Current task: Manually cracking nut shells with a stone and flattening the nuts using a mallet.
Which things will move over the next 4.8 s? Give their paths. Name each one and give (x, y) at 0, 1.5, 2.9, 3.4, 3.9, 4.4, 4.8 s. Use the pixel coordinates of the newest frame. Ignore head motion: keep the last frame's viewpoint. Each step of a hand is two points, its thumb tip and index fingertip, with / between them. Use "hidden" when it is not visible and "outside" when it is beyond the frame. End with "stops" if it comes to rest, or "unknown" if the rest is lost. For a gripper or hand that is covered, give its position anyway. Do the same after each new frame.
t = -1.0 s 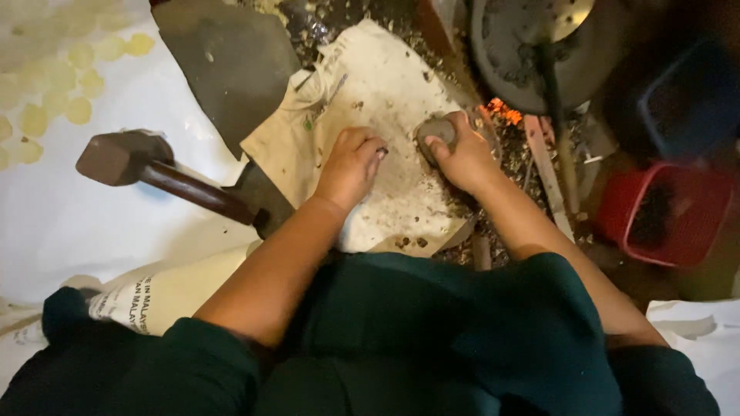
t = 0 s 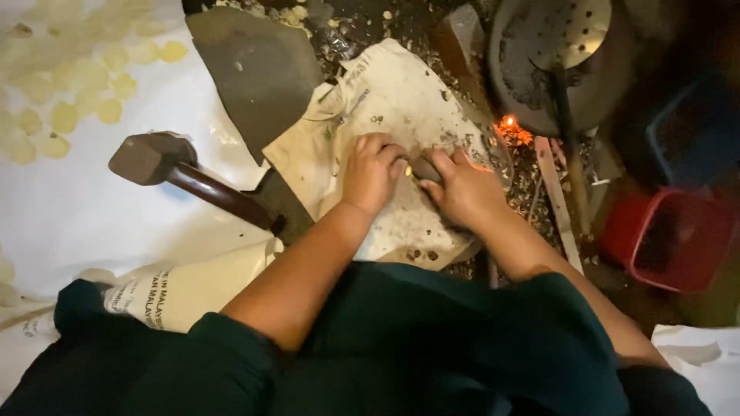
round grey stone: (427, 169) (440, 146) (447, 148) (432, 147) (424, 156) (424, 160) (416, 146)
small nut: (408, 170) (423, 191) stops
small nut: hidden (405, 151) (409, 159) (410, 184) stops
small nut: hidden hidden hidden (402, 150) (405, 152) (410, 174) (410, 174)
right hand: (425, 175)/(431, 143) (433, 155)/(447, 123) (439, 164)/(454, 135) (430, 161)/(443, 132) (424, 167)/(431, 135) (423, 173)/(430, 142) (416, 162)/(430, 125)

